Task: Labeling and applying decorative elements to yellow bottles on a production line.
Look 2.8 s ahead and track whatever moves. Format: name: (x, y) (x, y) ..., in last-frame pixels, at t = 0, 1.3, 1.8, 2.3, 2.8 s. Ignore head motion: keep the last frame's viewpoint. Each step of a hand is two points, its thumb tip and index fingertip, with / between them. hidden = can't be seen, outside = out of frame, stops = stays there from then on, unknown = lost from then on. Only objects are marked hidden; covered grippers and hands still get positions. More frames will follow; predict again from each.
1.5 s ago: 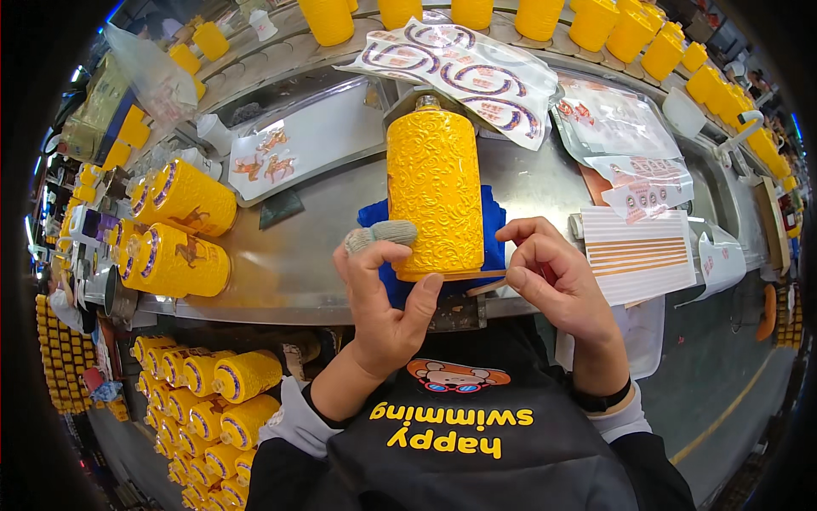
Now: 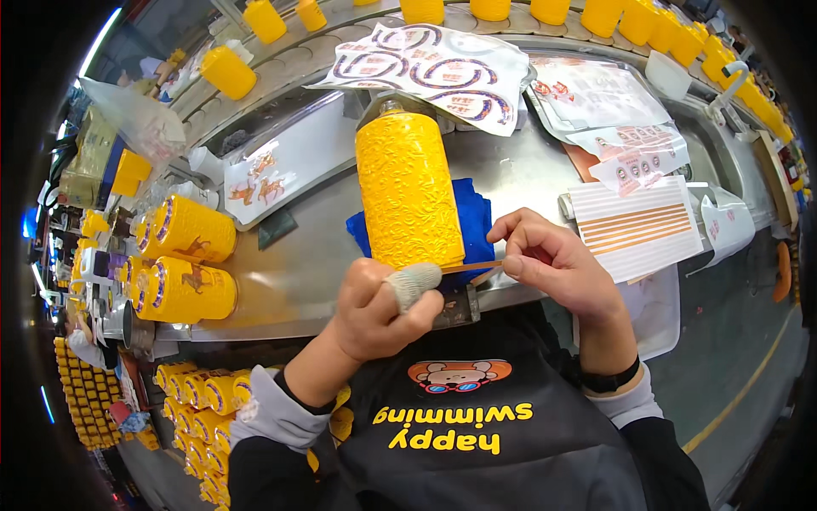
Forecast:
left hand: (430, 301)/(446, 297) (420, 304)/(427, 299) (418, 302)/(429, 298) (424, 302)/(434, 298) (428, 304)/(439, 300)

